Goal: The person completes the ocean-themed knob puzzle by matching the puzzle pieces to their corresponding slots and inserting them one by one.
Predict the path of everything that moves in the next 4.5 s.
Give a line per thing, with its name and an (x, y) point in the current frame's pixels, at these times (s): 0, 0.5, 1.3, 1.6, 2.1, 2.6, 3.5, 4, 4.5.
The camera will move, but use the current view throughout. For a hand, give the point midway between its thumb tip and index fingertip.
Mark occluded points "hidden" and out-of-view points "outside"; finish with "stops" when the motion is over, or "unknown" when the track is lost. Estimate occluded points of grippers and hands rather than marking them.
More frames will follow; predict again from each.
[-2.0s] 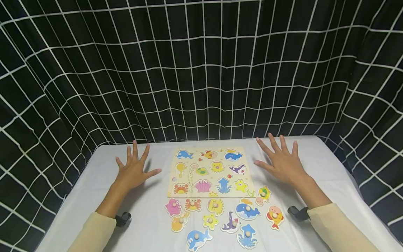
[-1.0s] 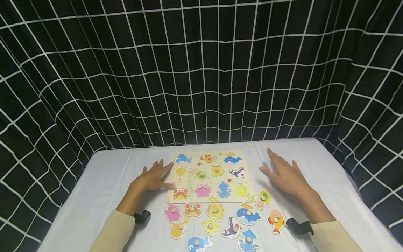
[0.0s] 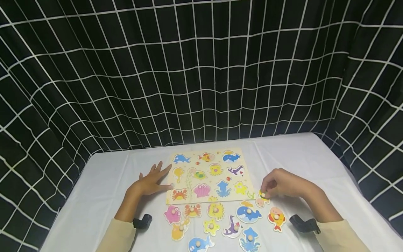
green turtle puzzle piece: (263, 197) (263, 198) (263, 198) (263, 196) (259, 192) (254, 184) (236, 178) (223, 179) (215, 177)
right hand: (266, 189) (265, 191) (265, 189) (265, 188) (262, 185) (257, 176) (242, 172) (230, 174) (222, 172)

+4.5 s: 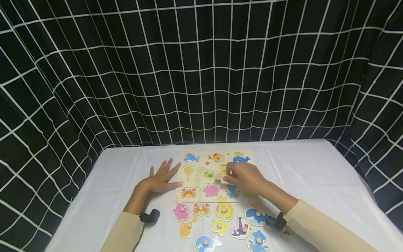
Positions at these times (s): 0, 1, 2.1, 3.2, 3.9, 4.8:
green turtle puzzle piece: (224, 178) (207, 173) stops
right hand: (232, 173) (217, 167) (213, 167) (214, 168) (229, 169) (251, 184)

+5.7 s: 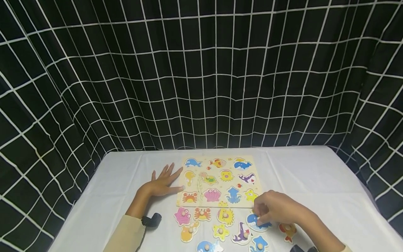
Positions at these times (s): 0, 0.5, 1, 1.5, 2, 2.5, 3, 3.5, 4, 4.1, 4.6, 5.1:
dark blue whale puzzle piece: (259, 222) (259, 222) (259, 222) (258, 219) (256, 209) (252, 195) (246, 182) (244, 171) (242, 165) stops
right hand: (260, 211) (263, 214) (262, 213) (261, 210) (259, 200) (256, 188) (251, 177) (249, 166) (247, 160) stops

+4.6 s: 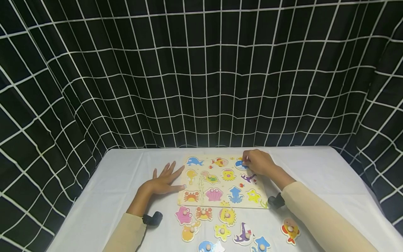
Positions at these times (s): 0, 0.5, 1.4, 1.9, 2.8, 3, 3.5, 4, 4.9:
orange and red fish puzzle piece: (290, 230) (290, 230) (290, 230) (290, 230) (290, 230) (290, 231) (290, 231) (290, 231) (283, 222)
right hand: (248, 160) (248, 159) (258, 166) (269, 183) (291, 224) (291, 224) (290, 222) (290, 222) (282, 213)

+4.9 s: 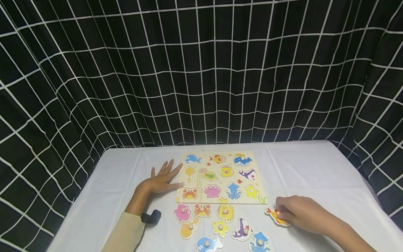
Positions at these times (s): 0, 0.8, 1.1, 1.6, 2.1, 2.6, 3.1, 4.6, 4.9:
orange and red fish puzzle piece: (280, 217) (279, 217) (279, 210) (263, 195) (250, 183) (237, 173) (227, 165) (218, 159) (218, 159)
right hand: (279, 208) (277, 208) (278, 201) (264, 188) (252, 177) (241, 168) (232, 160) (223, 153) (223, 153)

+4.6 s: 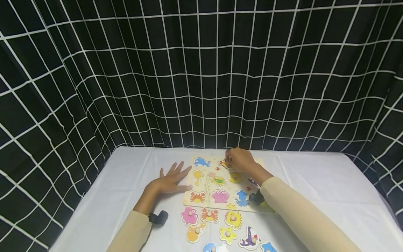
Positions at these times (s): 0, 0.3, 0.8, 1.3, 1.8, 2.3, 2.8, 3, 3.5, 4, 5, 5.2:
blue squid puzzle piece: (268, 248) (268, 248) (268, 248) (268, 248) (268, 248) (268, 248) (268, 248) (268, 248) outside (271, 247) (255, 212) (250, 205)
right hand: (232, 158) (232, 158) (231, 159) (235, 160) (247, 172) (259, 191) (270, 220) (272, 237) (274, 241) (274, 233) (261, 204) (257, 198)

